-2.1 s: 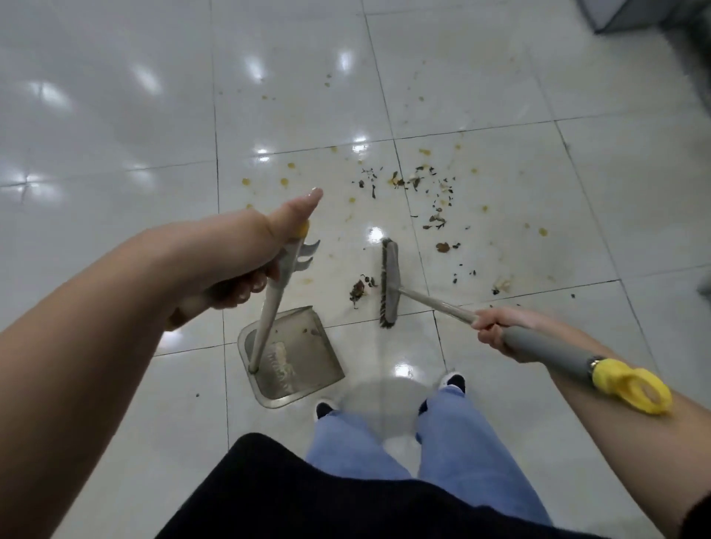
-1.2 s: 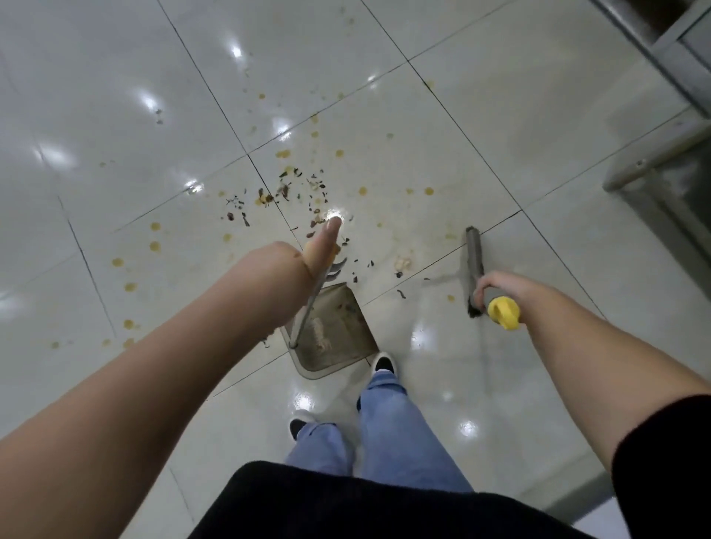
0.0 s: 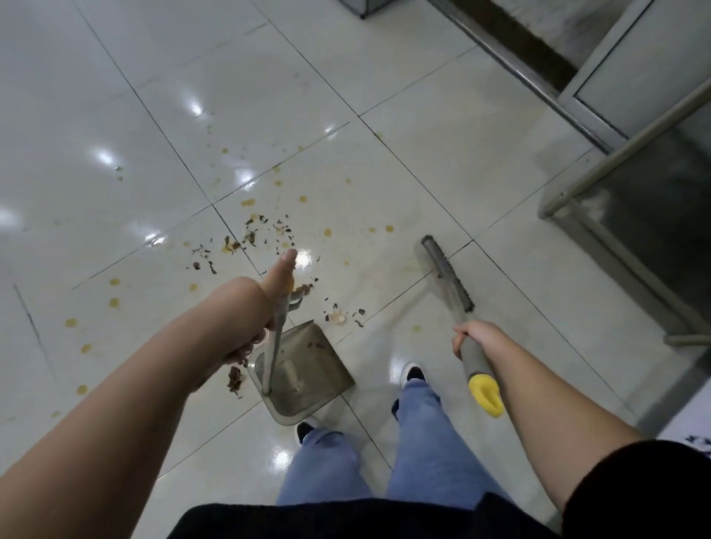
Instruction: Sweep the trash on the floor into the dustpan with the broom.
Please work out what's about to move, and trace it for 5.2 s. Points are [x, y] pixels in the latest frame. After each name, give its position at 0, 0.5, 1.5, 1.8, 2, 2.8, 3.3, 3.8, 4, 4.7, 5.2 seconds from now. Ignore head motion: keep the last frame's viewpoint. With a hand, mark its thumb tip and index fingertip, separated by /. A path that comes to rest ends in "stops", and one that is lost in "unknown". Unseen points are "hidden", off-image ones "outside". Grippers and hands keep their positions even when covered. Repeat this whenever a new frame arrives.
gray broom with yellow handle tip: [462, 322] [490, 292] [319, 387] [250, 412] [216, 415] [207, 413] [232, 363] [270, 239] [256, 244] [216, 296] [216, 186]
translucent long-handled dustpan: [300, 371] [406, 298] outside outside outside outside outside [10, 425] [36, 405] outside outside
pile of brown food scraps: [258, 244] [258, 244] [258, 244] [258, 244] [258, 244] [258, 244] [258, 244] [258, 244] [258, 244] [180, 312] [59, 277]
left hand: [297, 250]/[275, 330] [391, 200]/[370, 272] outside outside outside outside outside [11, 325]/[8, 396] [34, 320]/[35, 393] outside outside
right hand: [454, 333]/[456, 345] [489, 322]/[490, 321] [329, 396]/[327, 395] [261, 419]/[251, 423] [226, 422]/[223, 417] [216, 430]/[207, 423] [246, 372]/[232, 372] [280, 246]/[275, 238] [275, 263]/[263, 262] [238, 307]/[221, 294] [228, 195]/[219, 179]

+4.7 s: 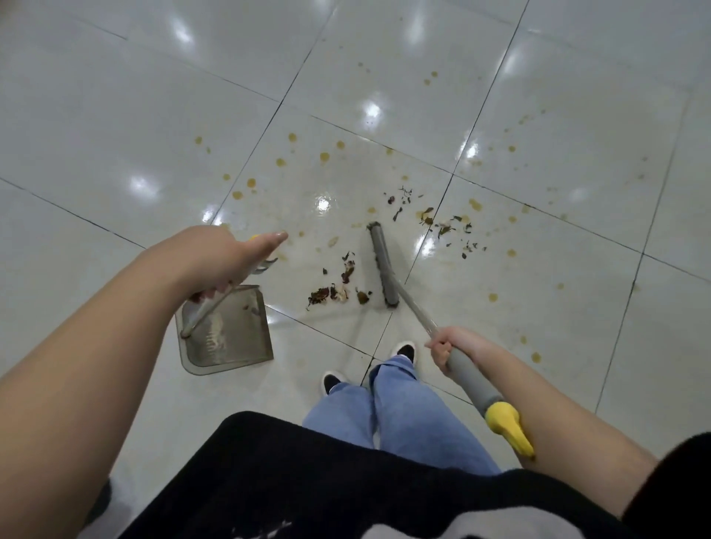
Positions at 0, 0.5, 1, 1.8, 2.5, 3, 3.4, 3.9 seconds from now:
gray broom with yellow handle tip: [428, 326] [529, 247] [467, 245] [455, 182] [400, 294] [506, 284] [540, 267] [422, 297]
translucent long-handled dustpan: [224, 329] [270, 281] [316, 227] [241, 253] [202, 294] [236, 314] [329, 276] [298, 283]
pile of brown food scraps: [372, 261] [393, 226] [400, 187] [336, 209] [328, 277] [343, 283] stops
left hand: [286, 231]/[230, 285] [350, 199]/[283, 235] [375, 167]/[328, 208] [298, 172]/[249, 231] [261, 202]/[207, 266] [284, 197]/[267, 234] [379, 210]/[326, 258] [353, 212]/[296, 259]
right hand: [426, 346]/[439, 342] [525, 260]/[543, 251] [475, 279]/[470, 274] [457, 199]/[464, 184] [409, 316]/[404, 310] [501, 304]/[513, 303] [550, 288]/[552, 274] [434, 326]/[436, 318]

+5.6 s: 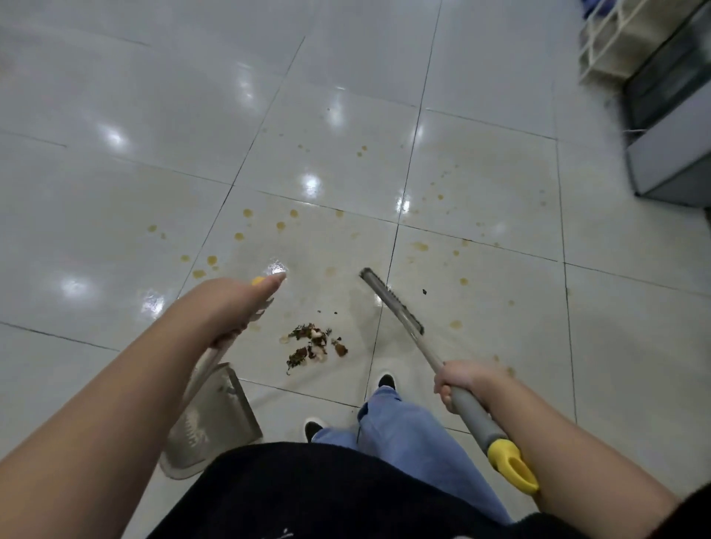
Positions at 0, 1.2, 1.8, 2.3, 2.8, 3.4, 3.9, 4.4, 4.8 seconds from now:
gray broom with yellow handle tip: [434, 363] hidden outside [472, 509] [393, 422] [377, 350] [320, 341] [234, 435] [252, 405]
translucent long-handled dustpan: [208, 422] hidden outside outside outside [198, 384] [194, 348] [40, 448] outside
pile of brown food scraps: [313, 345] [313, 345] [313, 345] [313, 345] [313, 345] [313, 345] [302, 339] [163, 394] outside

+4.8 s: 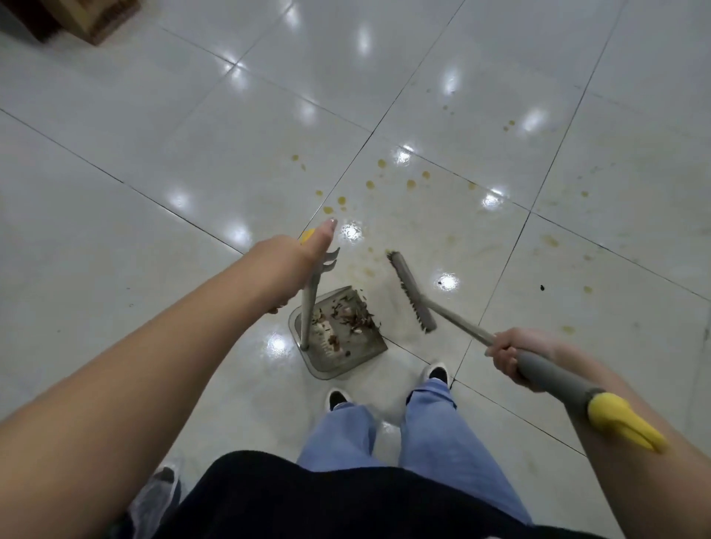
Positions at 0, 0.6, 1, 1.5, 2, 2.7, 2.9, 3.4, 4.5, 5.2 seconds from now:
gray broom with yellow handle tip: [478, 333] [526, 296] [476, 313] [459, 400] [472, 358] [404, 288] [440, 312] [553, 355] [528, 329] [552, 344]
translucent long-handled dustpan: [336, 332] [414, 319] [432, 334] [409, 466] outside [493, 405] [517, 429] outside outside outside
pile of brown food scraps: [348, 321] [411, 307] [421, 326] [397, 460] outside [471, 407] [494, 426] [584, 534] outside [607, 533]
left hand: [334, 219]/[304, 283] [366, 202]/[357, 272] [345, 247]/[351, 319] [263, 396]/[300, 472] outside [373, 434]/[441, 463] [392, 432]/[459, 462] outside outside outside
right hand: [485, 357]/[496, 349] [530, 313]/[535, 306] [475, 348]/[476, 344] [484, 409]/[484, 403] [496, 367]/[496, 369] [424, 301]/[427, 300] [465, 321]/[469, 320] [559, 341]/[577, 342] [552, 327]/[523, 323] [576, 334]/[553, 337]

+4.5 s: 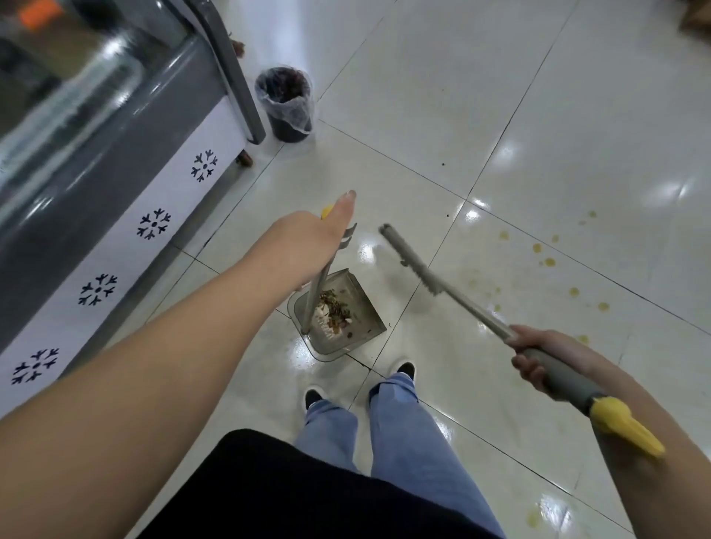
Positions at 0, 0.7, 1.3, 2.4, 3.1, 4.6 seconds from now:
gray broom with yellow handle tip: [494, 327] [473, 364] [458, 331] [449, 295] [460, 358] [460, 344]
translucent long-handled dustpan: [334, 315] [355, 315] [359, 311] [374, 279] [374, 283] [376, 291]
pile of brown food scraps: [332, 311] [355, 312] [356, 310] [372, 277] [372, 282] [375, 289]
left hand: [353, 187]/[328, 256] [378, 183]/[350, 251] [377, 177]/[352, 242] [378, 172]/[351, 249] [400, 165]/[369, 232] [404, 160]/[377, 222]
right hand: [503, 347]/[498, 326] [492, 385]/[480, 370] [461, 360]/[454, 347] [442, 296]/[439, 304] [469, 377]/[479, 383] [462, 363]/[462, 366]

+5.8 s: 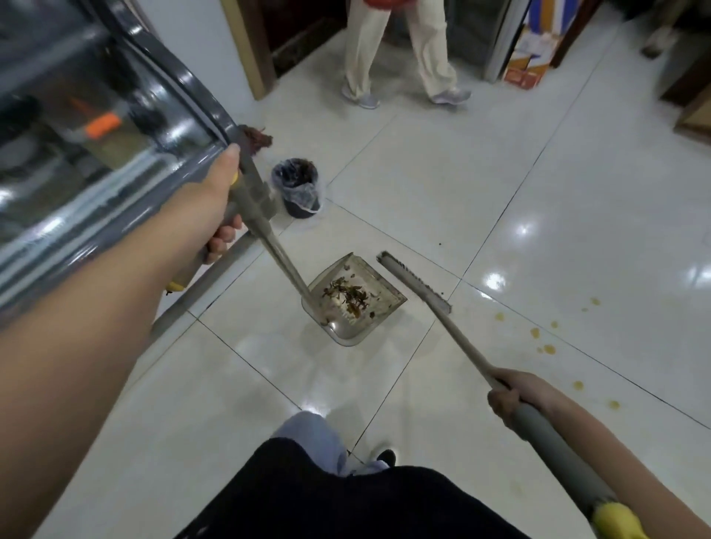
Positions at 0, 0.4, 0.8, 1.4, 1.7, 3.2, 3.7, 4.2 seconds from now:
gray broom with yellow handle tip: [478, 360] [469, 233] [475, 152] [478, 33] outside outside outside [433, 18]
translucent long-handled dustpan: [351, 298] [343, 170] [374, 85] [410, 15] outside outside [391, 18] [381, 38]
pile of brown food scraps: [348, 298] [340, 169] [373, 83] [408, 14] outside outside [391, 19] [380, 38]
left hand: [238, 143]/[239, 220] [267, 72]/[270, 135] [328, 5]/[325, 55] outside outside outside/[420, 13] unknown
right hand: [486, 372]/[502, 387] [473, 243]/[490, 240] [479, 168]/[496, 150] [474, 50]/[496, 27] [456, 3]/outside outside outside [429, 24]/[430, 23]

